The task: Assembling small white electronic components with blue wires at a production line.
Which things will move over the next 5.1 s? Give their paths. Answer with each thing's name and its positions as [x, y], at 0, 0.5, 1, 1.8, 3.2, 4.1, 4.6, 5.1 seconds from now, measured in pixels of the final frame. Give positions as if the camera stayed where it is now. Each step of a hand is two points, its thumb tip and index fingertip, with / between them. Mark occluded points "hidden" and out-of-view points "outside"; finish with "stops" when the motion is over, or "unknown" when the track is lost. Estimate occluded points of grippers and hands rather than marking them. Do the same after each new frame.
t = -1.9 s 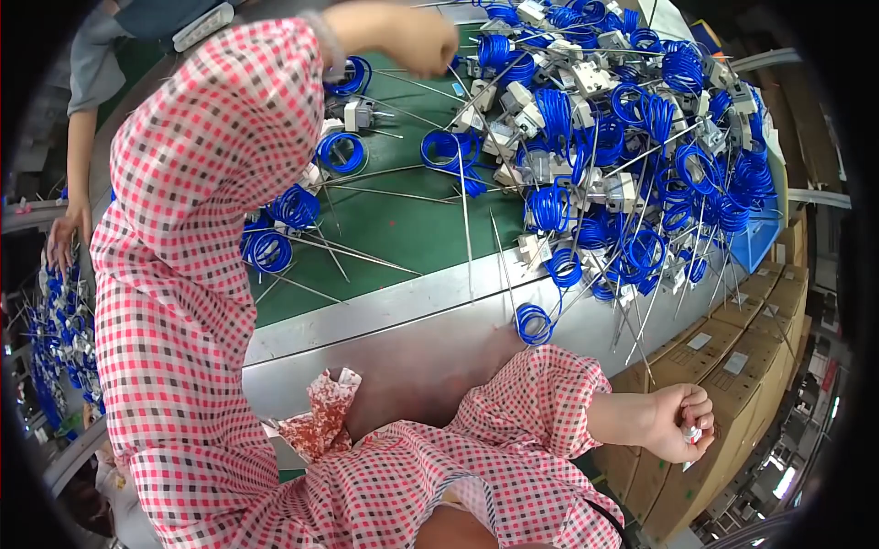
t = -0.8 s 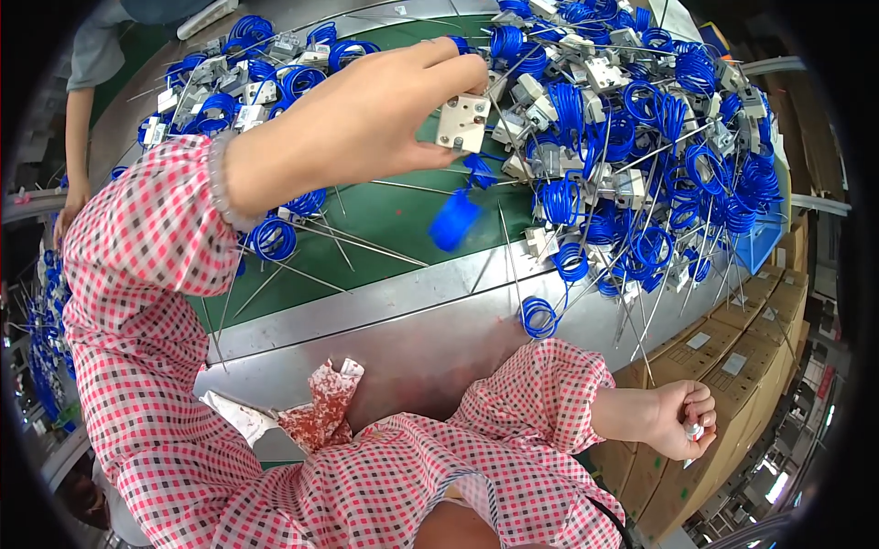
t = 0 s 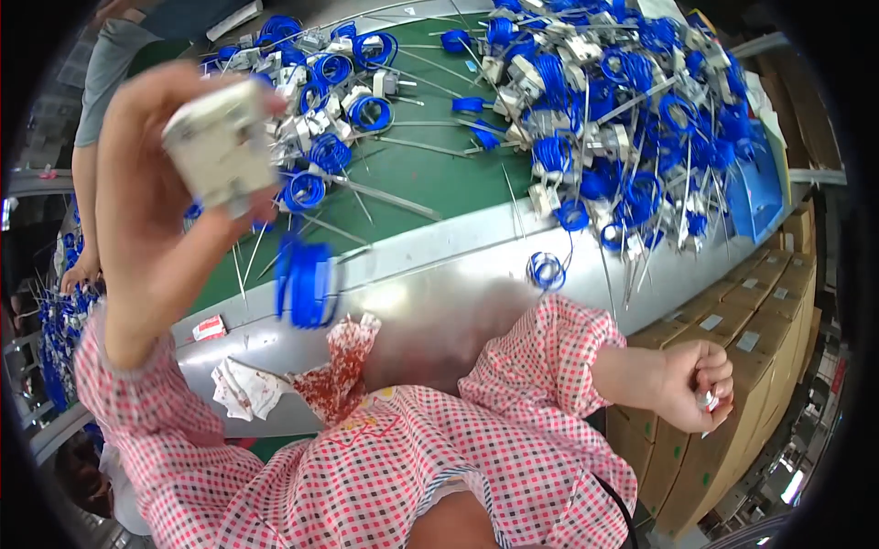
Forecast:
red and white glue tube: [710, 405] [470, 390] [394, 347] [406, 319] [369, 307] [331, 345] [350, 322] [384, 352]
white thermostat with blue coil: [224, 144] [262, 391] [246, 427] [249, 427] hidden hidden hidden hidden
left hand: [247, 187]/[218, 78] [264, 427]/[257, 358] [239, 452]/[231, 410] [238, 454]/[235, 413] unknown
right hand: [731, 400]/[716, 399] [444, 370]/[449, 348] [361, 342]/[369, 326] [370, 321]/[371, 321] [339, 323]/[341, 318] [319, 354]/[326, 331] [332, 337]/[336, 326] [359, 351]/[356, 335]

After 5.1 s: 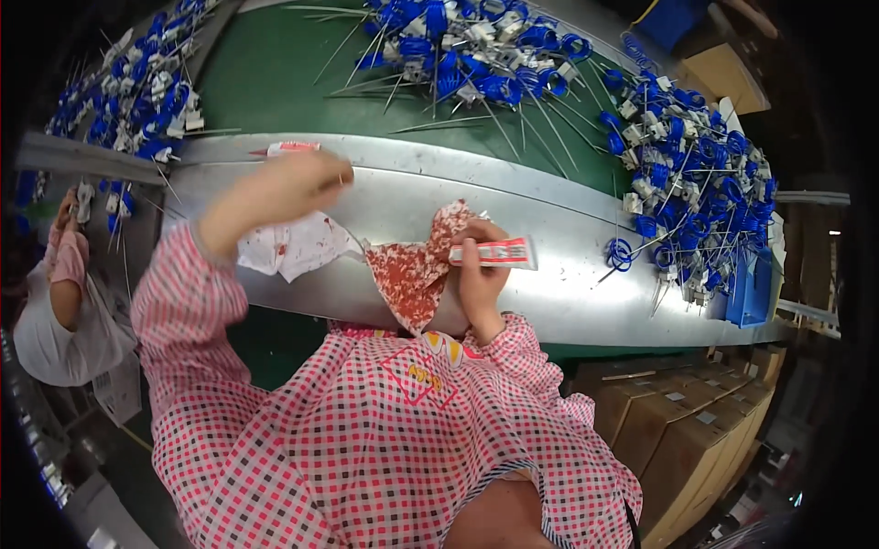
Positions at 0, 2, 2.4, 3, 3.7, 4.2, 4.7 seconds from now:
red and white glue tube: [492, 253] [489, 270] [480, 266] hidden outside [651, 13] [602, 221]
red-stained rag: [416, 270] [418, 267] [431, 256] [451, 257] [466, 250] [468, 252] [443, 238]
left hand: [339, 181]/[343, 174] [361, 261]/[396, 246] [399, 265]/[395, 251] [418, 259]/[419, 250] [432, 282]/[433, 264] [427, 272]/[436, 262] [420, 216]/[429, 207]
right hand: [467, 241]/[472, 226] [473, 257]/[461, 247] [463, 255]/[453, 253] unknown

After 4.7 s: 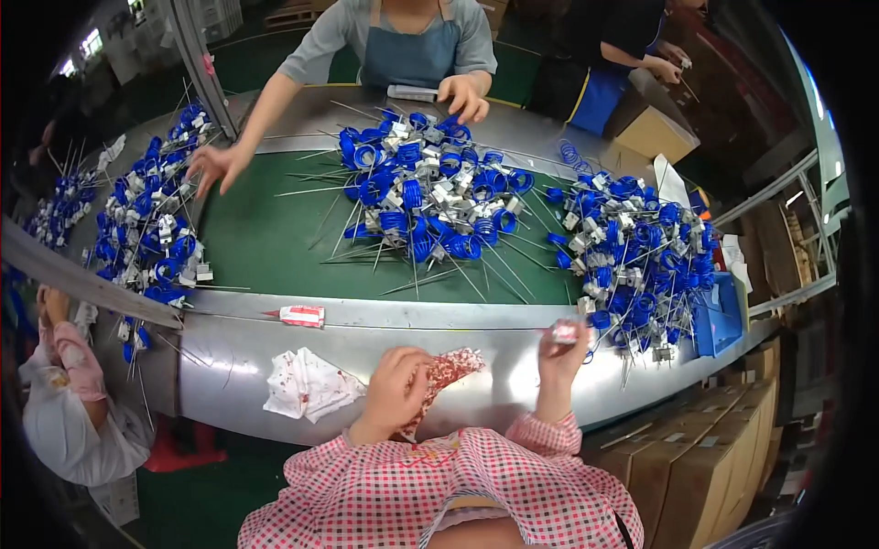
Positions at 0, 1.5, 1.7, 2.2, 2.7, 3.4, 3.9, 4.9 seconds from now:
red and white glue tube: [563, 334] [534, 334] [539, 335] [554, 350] [553, 338] [563, 337] [623, 281] [622, 340]
white thermostat with blue coil: hidden hidden hidden [397, 139] [312, 202] [229, 215] [405, 326] [510, 343]
red-stained rag: [439, 377] [420, 388] [420, 388] [420, 388] [420, 388] [420, 388] [420, 388] hidden
left hand: [422, 369]/[429, 360] [429, 340]/[435, 332] [410, 343]/[421, 336] [389, 148]/[401, 130] [313, 219]/[316, 187] [245, 225]/[221, 190] [337, 309]/[427, 307] [427, 360]/[537, 319]
right hand: [586, 321]/[576, 323] [541, 315]/[537, 323] [546, 317]/[541, 324] [565, 332]/[557, 338] [563, 320]/[556, 326] [574, 316]/[565, 323] [653, 282]/[630, 257] [664, 339]/[647, 298]

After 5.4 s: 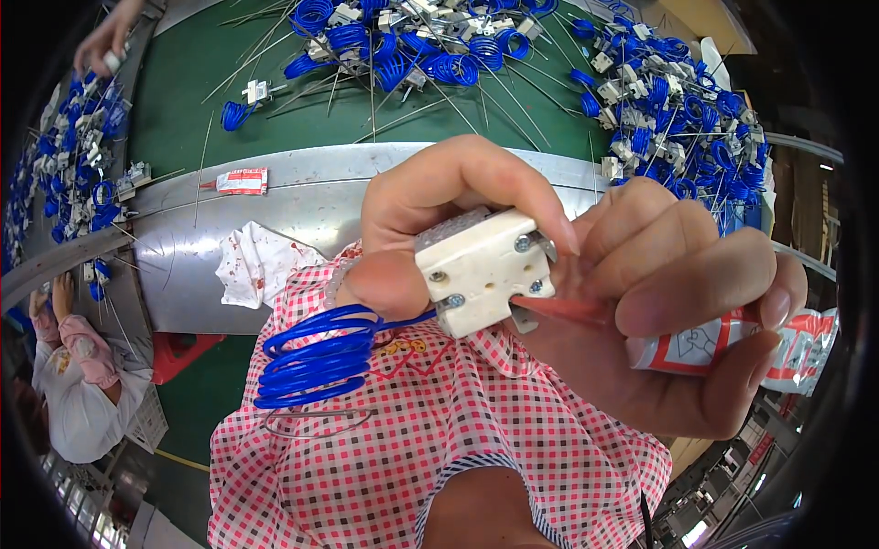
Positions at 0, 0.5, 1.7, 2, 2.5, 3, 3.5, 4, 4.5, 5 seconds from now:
red and white glue tube: [707, 343] [697, 382] [703, 345] [706, 332] [696, 339] [693, 356] [718, 344] [705, 353] [701, 304] [703, 281]
white thermostat with blue coil: [485, 272] [487, 267] [460, 283] [457, 273] [440, 250] [441, 255] outside [678, 69] hidden hidden
left hand: [278, 321]/[545, 208] [271, 304]/[543, 211] [294, 312]/[528, 233] [298, 290]/[538, 228] [252, 232]/[507, 215] [263, 233]/[502, 222] outside [677, 81]/[668, 63] outside unknown
right hand: [766, 388]/[786, 291] [746, 444]/[777, 381] [752, 412]/[767, 307] [739, 401]/[748, 262] [739, 380]/[779, 295] [732, 403]/[780, 315] [734, 350]/[737, 325] [718, 354]/[718, 341] [716, 289]/[704, 279] [717, 268]/[705, 253]

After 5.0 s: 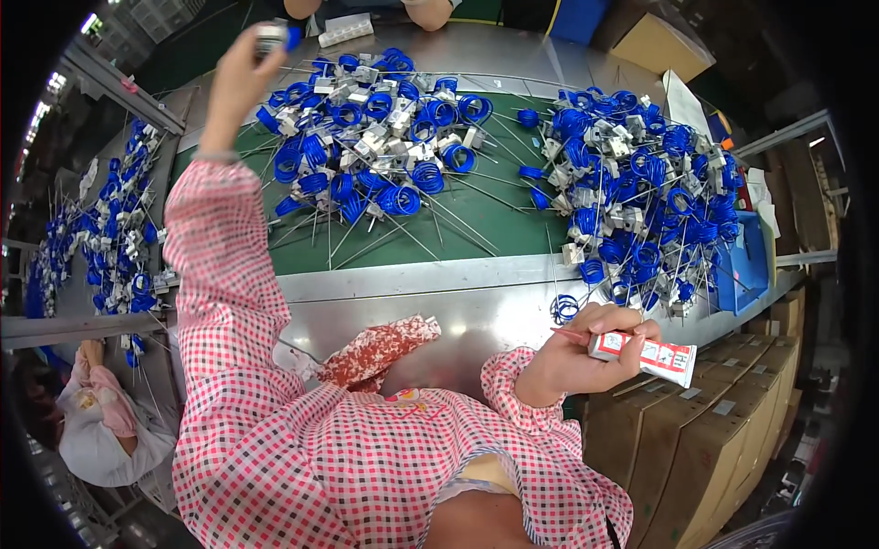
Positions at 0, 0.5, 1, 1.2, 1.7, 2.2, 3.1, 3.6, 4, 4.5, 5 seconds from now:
red and white glue tube: [636, 354] [615, 344] [526, 424] [508, 419] [493, 436] [458, 455] [452, 427] [423, 411] [528, 370] [672, 371] [664, 370]
white thermostat with blue coil: [271, 41] [261, 282] [405, 357] [406, 356] [407, 363] [408, 370] [399, 365] [392, 369] [385, 331] hidden hidden
left hand: [282, 44]/[272, 27] [248, 233]/[275, 266] [409, 280]/[441, 346] [413, 276]/[428, 350] [414, 286]/[447, 346] [412, 296]/[444, 354] [407, 288]/[440, 348] [395, 292]/[428, 351] [412, 271]/[413, 331] outside [471, 69]/[461, 62]
right hand: [649, 337]/[639, 324] [630, 322]/[625, 299] [567, 435]/[563, 386] [549, 425]/[533, 380] [523, 439]/[508, 389] [493, 460]/[468, 417] [498, 458]/[445, 403] [459, 444]/[407, 382] [555, 382]/[552, 331] [691, 362]/[688, 343] [680, 353]/[673, 334]

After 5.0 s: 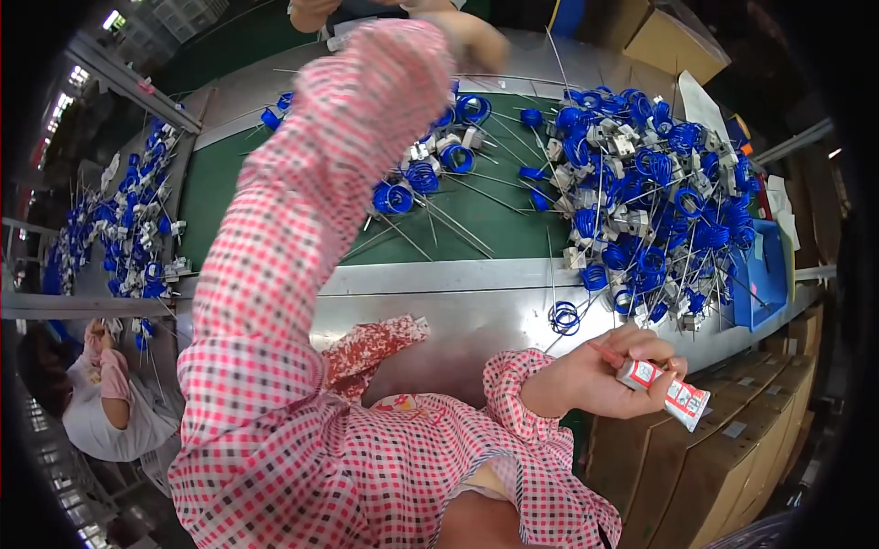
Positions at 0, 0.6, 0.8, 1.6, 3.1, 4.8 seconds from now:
red and white glue tube: [658, 386] [626, 345] [626, 345] [526, 393] [408, 418] [422, 333]
white thermostat with blue coil: hidden hidden [383, 44] [326, 279] [378, 335] [369, 327]
left hand: [483, 73]/[475, 65] [387, 84]/[396, 70] [384, 58]/[390, 35] [319, 237]/[352, 270] [379, 270]/[401, 327] [365, 263]/[393, 319]
right hand: [677, 368]/[671, 347] [639, 322]/[635, 309] [642, 321]/[637, 308] [545, 375]/[556, 339] [426, 428]/[446, 383] [427, 322]/[430, 284]

